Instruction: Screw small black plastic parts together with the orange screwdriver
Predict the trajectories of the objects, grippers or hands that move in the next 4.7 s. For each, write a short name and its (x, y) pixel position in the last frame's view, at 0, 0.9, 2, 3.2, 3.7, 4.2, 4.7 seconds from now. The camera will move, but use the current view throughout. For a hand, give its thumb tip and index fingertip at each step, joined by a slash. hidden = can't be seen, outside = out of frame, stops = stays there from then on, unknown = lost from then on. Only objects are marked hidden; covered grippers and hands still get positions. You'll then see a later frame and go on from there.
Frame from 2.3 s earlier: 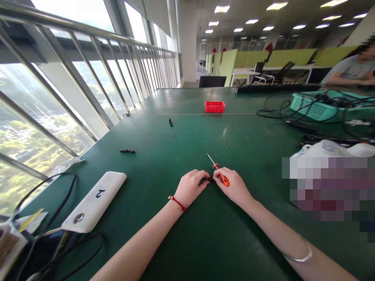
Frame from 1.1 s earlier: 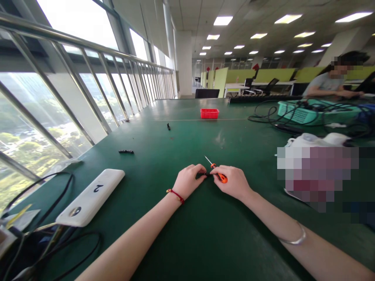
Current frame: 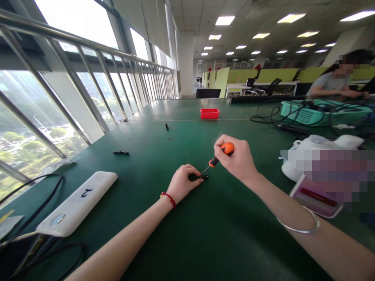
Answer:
orange and black screwdriver: (216, 159) (208, 154) (207, 158) (205, 158) (206, 155) (213, 153) (213, 153)
right hand: (216, 148)/(219, 155) (206, 145)/(207, 141) (198, 145)/(209, 151) (195, 144)/(206, 146) (203, 145)/(206, 138) (211, 139)/(216, 144) (209, 141)/(215, 146)

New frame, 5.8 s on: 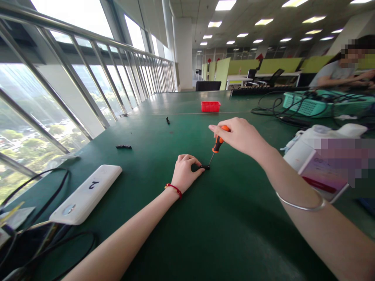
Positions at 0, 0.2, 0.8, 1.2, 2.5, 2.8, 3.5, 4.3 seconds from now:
right hand: (213, 130)/(219, 140) (215, 135)/(214, 132) (215, 134)/(214, 136) (216, 135)/(216, 135) (211, 134)/(216, 142) (210, 135)/(216, 142) (212, 137)/(214, 137) (207, 137)/(214, 137)

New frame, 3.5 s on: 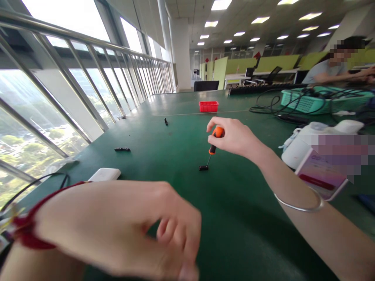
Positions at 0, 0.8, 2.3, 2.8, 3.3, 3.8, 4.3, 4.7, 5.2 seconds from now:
orange and black screwdriver: (213, 147) (210, 145) (208, 159) (207, 160) (209, 159) (210, 160) (210, 161) (209, 164) (209, 164)
right hand: (208, 138)/(211, 137) (203, 138)/(210, 137) (207, 168)/(206, 166) (207, 170)/(206, 169) (208, 169)/(209, 167) (208, 169)/(209, 167) (208, 170)/(208, 168) (208, 172)/(207, 170) (208, 172)/(207, 170)

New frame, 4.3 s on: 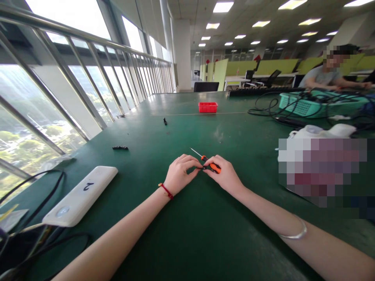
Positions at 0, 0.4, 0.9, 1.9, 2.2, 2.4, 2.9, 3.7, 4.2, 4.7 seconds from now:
orange and black screwdriver: (207, 161) (206, 164) (206, 164) (208, 159) (209, 157) (212, 155) (211, 159) (209, 161) (210, 161) (214, 154)
small black plastic part: (202, 168) (201, 170) (201, 170) (199, 167) (201, 170) (200, 169) (136, 167) (134, 167) (135, 168) (183, 172)
left hand: (198, 169)/(201, 169) (200, 172)/(199, 171) (198, 172)/(200, 172) (197, 168)/(199, 166) (199, 173)/(201, 173) (200, 174)/(202, 174) (140, 169)/(137, 170) (134, 167)/(129, 171) (136, 167)/(131, 170) (182, 175)/(181, 173)
right hand: (205, 170)/(205, 168) (205, 172)/(204, 170) (205, 172)/(204, 170) (204, 170)/(204, 165) (209, 168)/(205, 163) (213, 164)/(208, 161) (211, 166)/(207, 165) (210, 167)/(205, 167) (210, 167)/(205, 167) (215, 158)/(215, 155)

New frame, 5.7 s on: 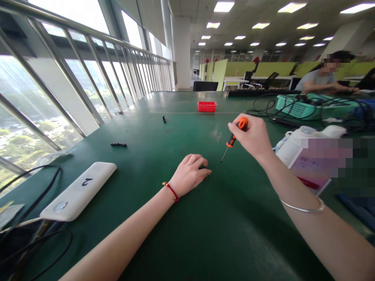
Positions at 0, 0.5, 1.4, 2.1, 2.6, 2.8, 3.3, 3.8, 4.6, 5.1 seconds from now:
orange and black screwdriver: (232, 140) (228, 144) (228, 145) (228, 145) (228, 145) (228, 146) (227, 146) (228, 146) (227, 147) (223, 147)
left hand: (206, 174)/(210, 174) (211, 171)/(209, 172) (205, 165)/(203, 167) (204, 165)/(201, 167) (205, 165)/(202, 167) (205, 164)/(201, 167) (203, 164)/(200, 166) (203, 167)/(200, 170) (203, 169)/(203, 169) (202, 169)/(203, 167)
right hand: (229, 126)/(236, 132) (222, 135)/(229, 139) (222, 135)/(229, 139) (221, 135)/(228, 139) (222, 135)/(228, 139) (221, 135)/(228, 139) (222, 135)/(228, 139) (221, 136)/(227, 139) (219, 138)/(226, 141) (215, 140)/(224, 142)

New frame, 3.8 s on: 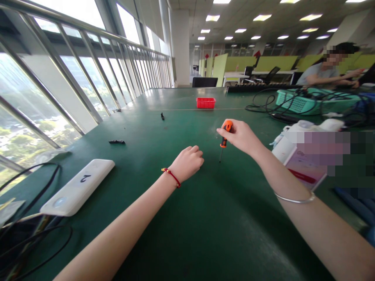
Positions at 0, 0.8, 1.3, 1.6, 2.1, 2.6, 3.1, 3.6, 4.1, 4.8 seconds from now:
orange and black screwdriver: (224, 141) (223, 142) (219, 143) (221, 144) (222, 147) (215, 141) (209, 144) (209, 143) (208, 143) (212, 142)
right hand: (218, 131)/(224, 135) (215, 133)/(223, 136) (211, 136)/(220, 138) (215, 140)/(221, 139) (213, 140)/(222, 146) (214, 135)/(217, 137) (209, 137)/(211, 139) (209, 137)/(212, 139) (208, 133)/(211, 137) (209, 127)/(217, 139)

